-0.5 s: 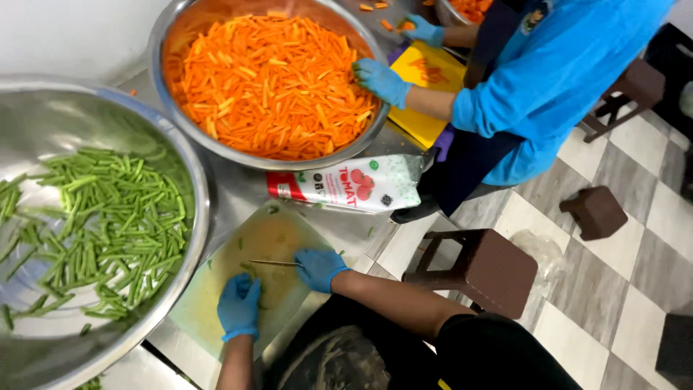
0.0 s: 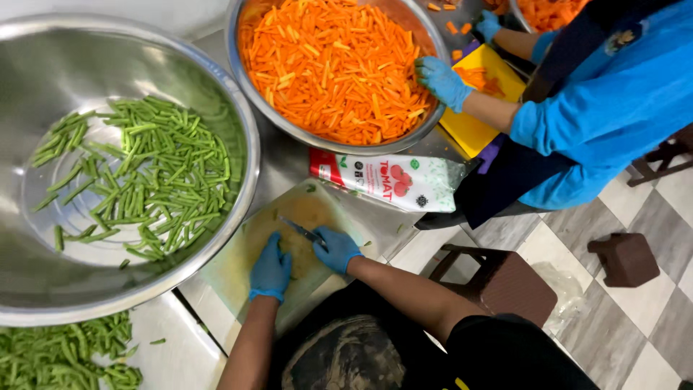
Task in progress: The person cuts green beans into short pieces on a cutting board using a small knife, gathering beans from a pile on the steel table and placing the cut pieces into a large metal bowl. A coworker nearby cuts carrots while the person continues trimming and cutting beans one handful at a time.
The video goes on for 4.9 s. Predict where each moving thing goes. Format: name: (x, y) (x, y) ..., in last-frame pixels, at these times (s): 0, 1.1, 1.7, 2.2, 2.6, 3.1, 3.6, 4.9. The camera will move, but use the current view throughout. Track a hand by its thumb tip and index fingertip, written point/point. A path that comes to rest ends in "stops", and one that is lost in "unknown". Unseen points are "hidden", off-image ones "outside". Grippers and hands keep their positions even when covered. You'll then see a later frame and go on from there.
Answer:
small knife: (302, 231) (279, 238) (273, 240) (308, 228) (304, 265) (271, 258) (298, 254) (289, 221)
small bunch of green bean pieces: (283, 248) (274, 252) (282, 270) (273, 258) (268, 257) (271, 265) hidden hidden
left hand: (292, 247)/(278, 222) (283, 247)/(269, 249) (282, 247)/(269, 248) (271, 250)/(259, 234) (264, 270)/(260, 262) (277, 266)/(266, 270) (268, 260)/(262, 263) (52, 326)/outside
right hand: (308, 241)/(308, 230) (285, 236)/(290, 232) (280, 236)/(283, 234) (326, 236)/(331, 235) (323, 268)/(328, 264) (290, 264)/(295, 260) (316, 261)/(322, 256) (296, 240)/(302, 220)

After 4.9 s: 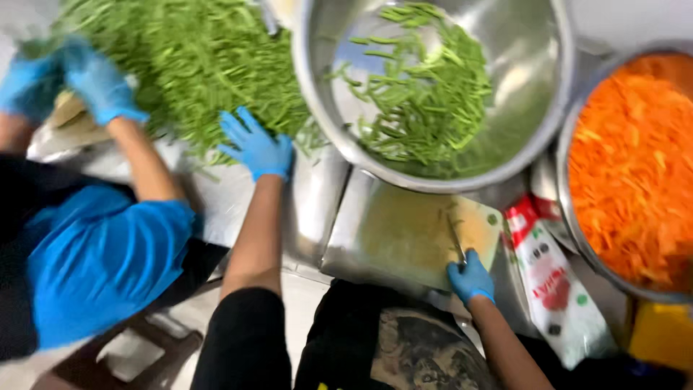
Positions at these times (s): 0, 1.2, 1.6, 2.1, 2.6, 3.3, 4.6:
small knife: (457, 242) (446, 236) (447, 223) (447, 211) (449, 208) (440, 208) (404, 197)
left hand: (293, 137)/(247, 109) (326, 170)/(325, 151) (351, 197)/(353, 183) (287, 205)/(275, 185) (283, 204)/(276, 187) (280, 200)/(266, 180) (271, 102)/(240, 68)
right hand: (447, 258)/(463, 251) (445, 248)/(454, 249) (436, 237)/(454, 224) (440, 229)/(456, 224) (443, 222)/(457, 223) (432, 224)/(448, 220) (400, 212)/(413, 204)

